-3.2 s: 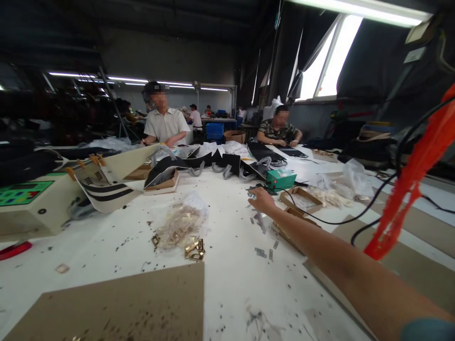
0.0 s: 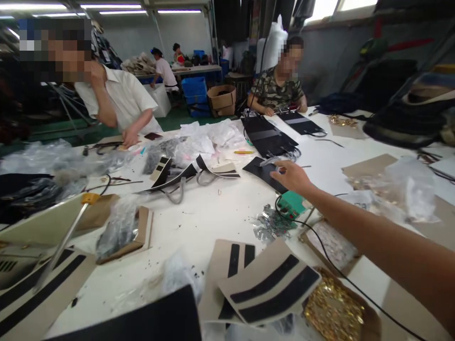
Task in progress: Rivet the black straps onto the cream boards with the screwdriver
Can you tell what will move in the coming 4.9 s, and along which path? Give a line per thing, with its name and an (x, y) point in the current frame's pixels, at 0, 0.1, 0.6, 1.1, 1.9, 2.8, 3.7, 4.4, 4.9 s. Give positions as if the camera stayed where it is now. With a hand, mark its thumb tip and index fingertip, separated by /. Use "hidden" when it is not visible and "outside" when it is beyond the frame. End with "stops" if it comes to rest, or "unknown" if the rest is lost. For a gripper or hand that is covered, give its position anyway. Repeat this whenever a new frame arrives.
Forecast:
cream and black board with wrapped handle: (173, 177) (173, 177) (173, 177) (173, 177) (177, 178) outside hidden hidden hidden
cream and black board with wrapped handle: (217, 170) (217, 170) (217, 170) (217, 170) (210, 176) outside hidden outside outside
cream and black board with wrapped handle: (267, 173) (268, 173) (263, 173) (289, 300) hidden hidden hidden hidden hidden
right hand: (271, 175)/(273, 167) (275, 168)/(280, 159) (263, 155)/(263, 154) (266, 279)/(244, 263) (221, 179)/(220, 180) unknown

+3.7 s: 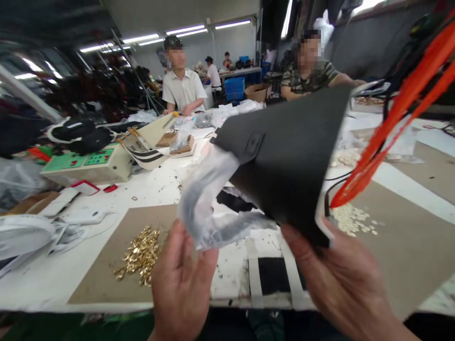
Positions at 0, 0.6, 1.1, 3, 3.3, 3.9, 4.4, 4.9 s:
cream and black board with wrapped handle: (284, 161) outside outside outside outside outside outside outside
left hand: (219, 239)/(213, 210) outside outside outside outside unknown
right hand: (288, 245)/(279, 203) outside outside (271, 274)/(271, 270) (272, 283)/(269, 281) (270, 282)/(269, 280) (283, 305)/(276, 286) outside

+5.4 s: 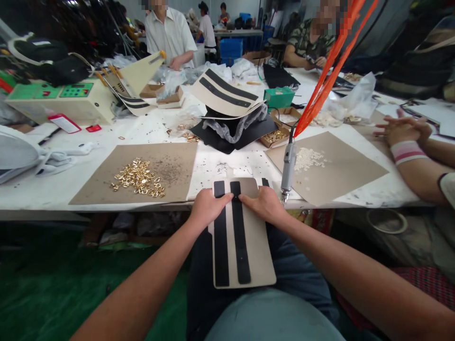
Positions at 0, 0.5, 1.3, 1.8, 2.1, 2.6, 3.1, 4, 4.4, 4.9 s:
cream and black board with wrapped handle: (242, 234) (241, 218) (242, 223) (241, 221) (235, 213) (234, 207) (236, 206) (239, 215) (241, 220) (240, 214)
small silver washer: hidden hidden hidden hidden hidden hidden (304, 165) (257, 176) (233, 181) (234, 184)
left hand: (231, 195)/(227, 197) (231, 180)/(228, 186) (232, 181)/(228, 185) (232, 180)/(227, 175) (234, 180)/(234, 172) (235, 182)/(234, 178) (234, 183)/(233, 178) (235, 189)/(235, 181) stops
right hand: (241, 196)/(247, 201) (240, 180)/(243, 185) stops

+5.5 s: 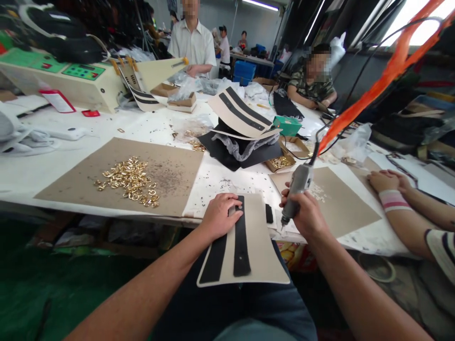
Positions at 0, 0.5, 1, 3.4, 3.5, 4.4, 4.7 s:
grey electric screwdriver: (296, 191) (267, 173) (264, 172) hidden (293, 209) (301, 208) (301, 208)
cream and black board with wrapped handle: (243, 242) (246, 254) (246, 257) (244, 212) (247, 217) (249, 189) (232, 223)
left hand: (239, 212)/(242, 206) (241, 213)/(242, 206) (241, 213)/(243, 205) (230, 217)/(236, 209) (233, 217)/(238, 210) unknown
right hand: (288, 193)/(287, 189) (246, 171)/(247, 174) (242, 174)/(246, 184) unknown

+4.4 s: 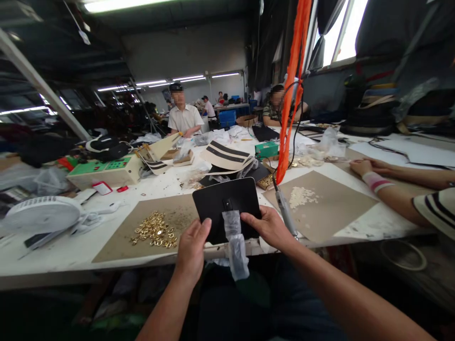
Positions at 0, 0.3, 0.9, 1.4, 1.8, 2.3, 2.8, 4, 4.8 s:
cream and black board with wrapped handle: (227, 208) (222, 234) (218, 307) (220, 301) (226, 285) (232, 283) (233, 286) (231, 280) (221, 274)
small gold metal fitting: hidden hidden hidden (176, 242) (230, 217) (241, 226) (241, 225) (239, 227) (237, 231)
right hand: (242, 216)/(246, 224) (237, 236)/(237, 239) (177, 252)/(177, 249) (178, 248)/(180, 247) (231, 221)/(229, 221) (248, 226)/(244, 227) (245, 227)/(244, 227) (243, 229)/(242, 229) (233, 259)/(230, 246)

